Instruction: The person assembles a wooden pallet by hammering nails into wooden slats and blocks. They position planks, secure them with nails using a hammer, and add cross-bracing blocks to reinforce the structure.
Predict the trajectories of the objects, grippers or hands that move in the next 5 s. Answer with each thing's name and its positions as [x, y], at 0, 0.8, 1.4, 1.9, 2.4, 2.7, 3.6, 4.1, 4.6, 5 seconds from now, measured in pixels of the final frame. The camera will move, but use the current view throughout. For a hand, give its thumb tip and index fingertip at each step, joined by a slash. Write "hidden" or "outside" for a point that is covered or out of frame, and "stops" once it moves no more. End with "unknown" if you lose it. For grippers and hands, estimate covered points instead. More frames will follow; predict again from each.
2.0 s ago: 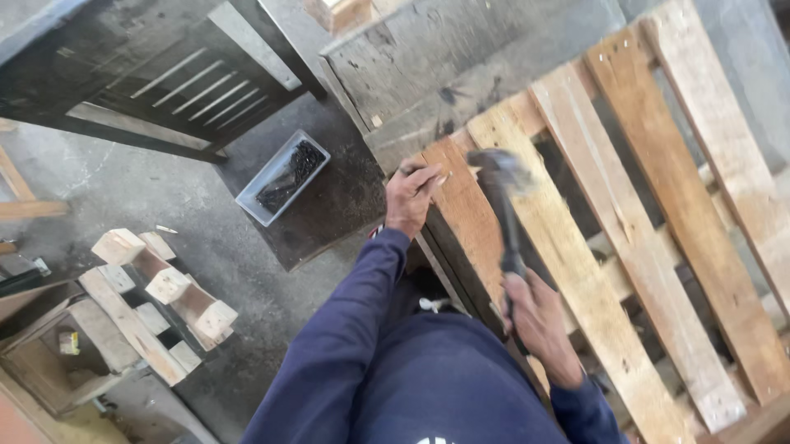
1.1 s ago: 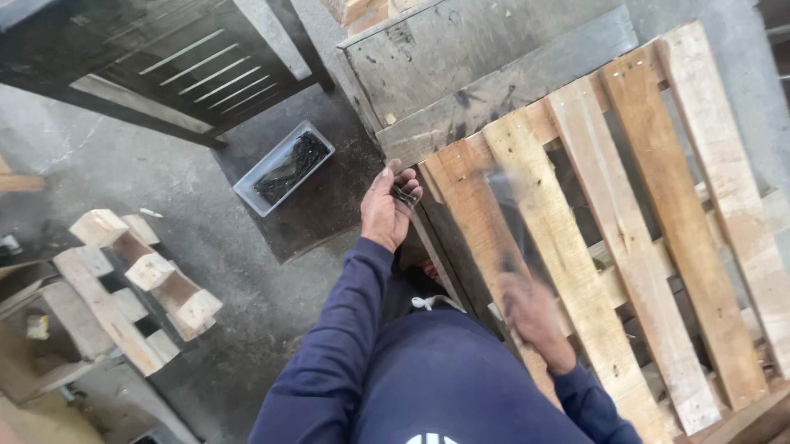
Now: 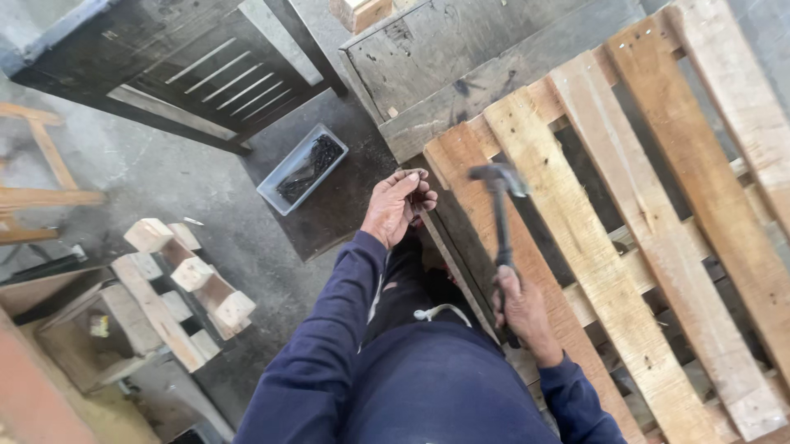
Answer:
claw hammer with black grip: [502, 234] [451, 264] [426, 259] [438, 397] [424, 412] [433, 207] [454, 313] [467, 286] [569, 375] [556, 311]
handful of dark nails: [416, 195] [418, 161] hidden hidden hidden hidden hidden hidden hidden hidden
left hand: [412, 175]/[421, 177] [430, 165]/[429, 160] [424, 165]/[428, 169] [416, 190]/[411, 153] [417, 206]/[412, 160] [412, 203]/[413, 160] [382, 186]/[390, 180] [392, 191]/[401, 195] [525, 265]/[533, 278] [468, 250]/[476, 245]
right hand: [500, 268]/[495, 285] [432, 308]/[425, 319] [401, 293]/[404, 296] [406, 338]/[423, 306] [412, 370]/[417, 310] [440, 262]/[428, 270] [411, 312]/[428, 284] [433, 322]/[418, 333] [517, 398]/[497, 406] [538, 353]/[548, 353]

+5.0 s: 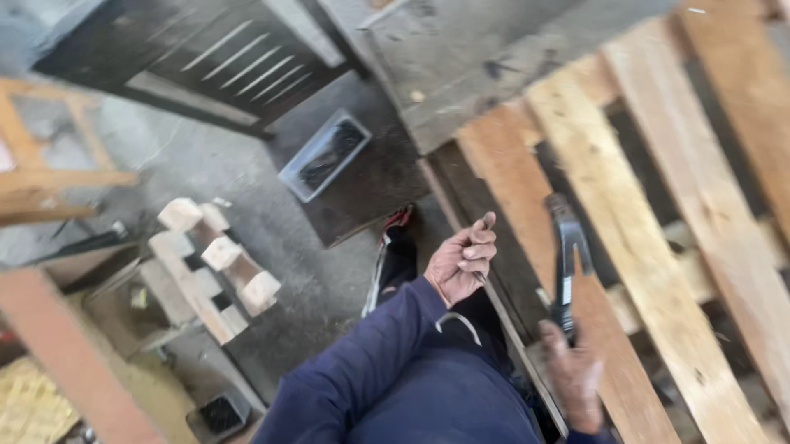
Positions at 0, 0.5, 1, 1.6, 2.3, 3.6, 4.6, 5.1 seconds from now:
claw hammer with black grip: [565, 284] [622, 270] stops
handful of dark nails: hidden hidden hidden [278, 198] [276, 194] [276, 185] [277, 182] [257, 200]
left hand: [477, 223]/[485, 219] [346, 205]/[351, 203] [288, 204]/[293, 201] [261, 187]/[272, 187] [254, 190]/[269, 187] [252, 174]/[272, 175] [257, 172]/[273, 173] [229, 197]/[255, 189]
right hand: [545, 324]/[555, 323] [418, 206]/[416, 198] [304, 164]/[296, 159] [296, 179]/[296, 172] [289, 163]/[285, 158] [285, 170]/[286, 167] [278, 175]/[275, 171] [285, 173]/[288, 171]

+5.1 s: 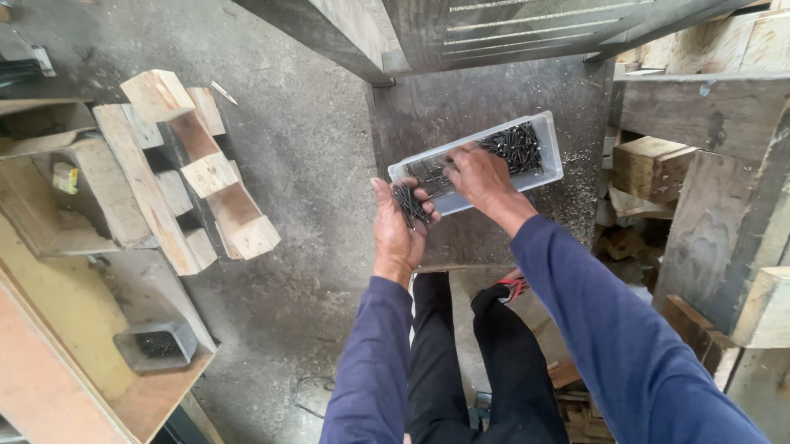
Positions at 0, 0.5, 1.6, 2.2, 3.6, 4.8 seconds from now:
handful of dark nails: [410, 205] [408, 187] outside outside outside outside
left hand: [372, 181]/[412, 184] [379, 170]/[409, 183] outside outside outside outside
right hand: [448, 167]/[450, 161] [474, 167]/[473, 164] outside outside outside outside

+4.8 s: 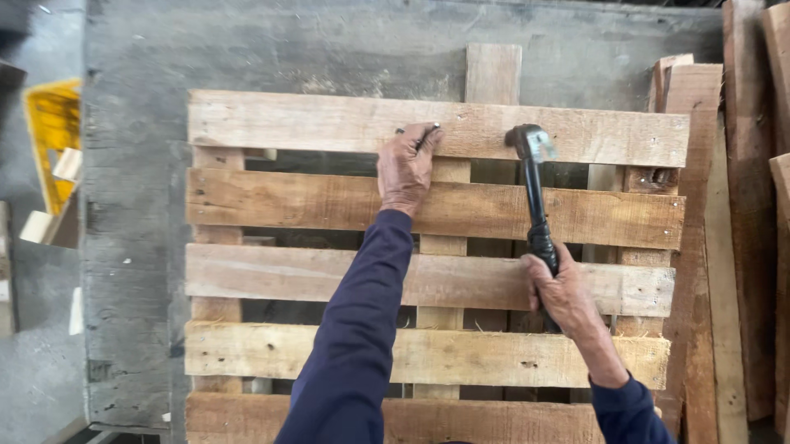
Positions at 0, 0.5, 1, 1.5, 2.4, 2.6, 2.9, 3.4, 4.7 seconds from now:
claw hammer with black grip: [537, 212] [504, 213] [495, 200] [511, 197] [740, 264] [596, 235] [452, 273] [494, 228] [776, 224]
handful of dark nails: [420, 136] [416, 143] [415, 149] [369, 143] [351, 151] [353, 157] [316, 165] [314, 160] [321, 163]
left hand: [442, 134]/[438, 133] [436, 141]/[434, 138] [426, 143]/[428, 134] [373, 126]/[371, 119] [358, 137]/[357, 135] [354, 141]/[355, 140] [323, 146]/[325, 147] [323, 149]/[326, 151] [323, 141]/[326, 143]
right hand: [530, 256]/[532, 254] [499, 268]/[500, 267] [515, 258]/[506, 254] [538, 244]/[527, 251] [742, 299]/[699, 269] [574, 287]/[571, 265] [507, 295]/[521, 279] [533, 276]/[552, 266] [663, 258]/[623, 240]

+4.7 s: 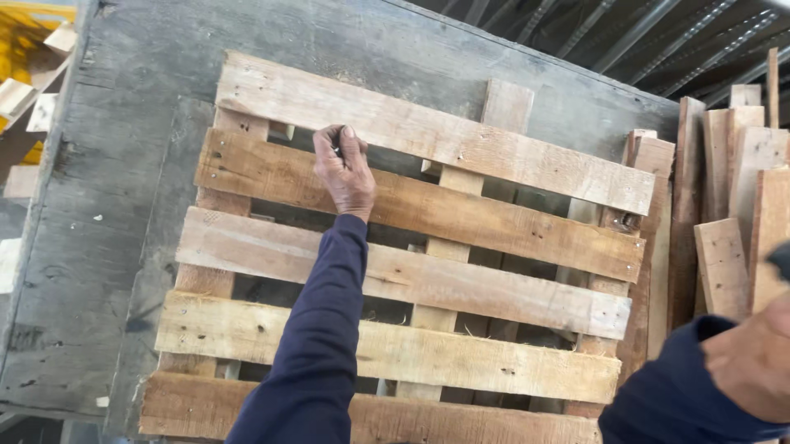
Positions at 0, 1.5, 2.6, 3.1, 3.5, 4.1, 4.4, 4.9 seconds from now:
claw hammer with black grip: [780, 259] [535, 258] [727, 371] [716, 346] [707, 325] [544, 296] [520, 293] [520, 289]
handful of dark nails: [337, 146] [443, 180] [391, 147] [384, 144] [386, 149] [437, 229] [431, 215] [446, 220]
left hand: [344, 124]/[346, 126] [466, 189]/[459, 183] [411, 134]/[408, 139] [396, 138]/[397, 139] [401, 136]/[401, 139] [439, 203]/[437, 204] [448, 202]/[443, 203] [472, 222]/[468, 214]
right hand: [659, 281]/[621, 261] [519, 313]/[503, 305] [573, 305]/[554, 292] [606, 323]/[578, 300] [634, 338]/[590, 312] [519, 345]/[513, 338] [517, 332]/[514, 341] [524, 333]/[512, 338]

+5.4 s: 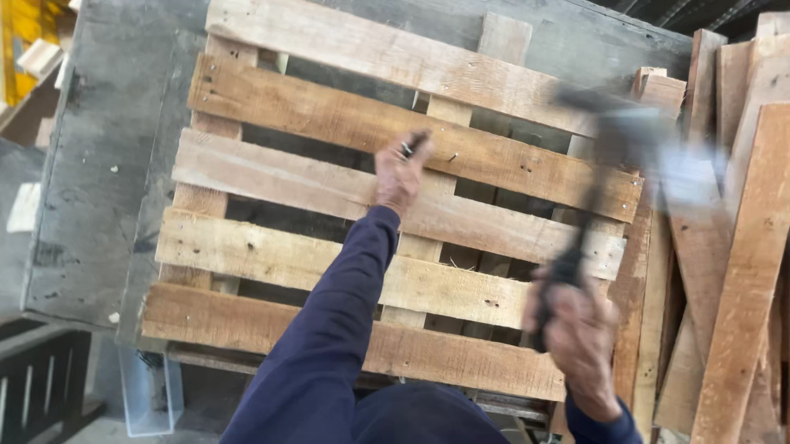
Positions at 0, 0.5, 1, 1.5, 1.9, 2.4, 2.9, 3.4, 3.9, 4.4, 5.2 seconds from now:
claw hammer with black grip: [586, 222] [632, 280] [641, 249] [541, 205] [484, 233] [490, 284] [477, 291] [457, 273] [462, 279] [446, 281] [619, 399]
handful of dark nails: [409, 147] [374, 150] [376, 147] [376, 154] [359, 136] [405, 203] [421, 190] [417, 182] [377, 140] [368, 160] [364, 159]
left hand: [429, 146]/[430, 140] [379, 131]/[380, 136] [378, 136]/[376, 124] [379, 132]/[384, 138] [370, 132]/[377, 124] [396, 171]/[406, 174] [447, 194]/[445, 186] [439, 199]/[444, 188] [379, 143]/[384, 133] [375, 140]/[378, 126] [361, 144]/[372, 142]
right hand: [561, 290]/[539, 275] [614, 286]/[587, 287] [600, 274]/[581, 272] [551, 281]/[535, 281] [491, 266]/[484, 279] [489, 316]/[474, 322] [467, 329]/[461, 330] [447, 323]/[442, 324] [458, 315]/[454, 317] [452, 303]/[445, 308] [521, 392]/[512, 352]

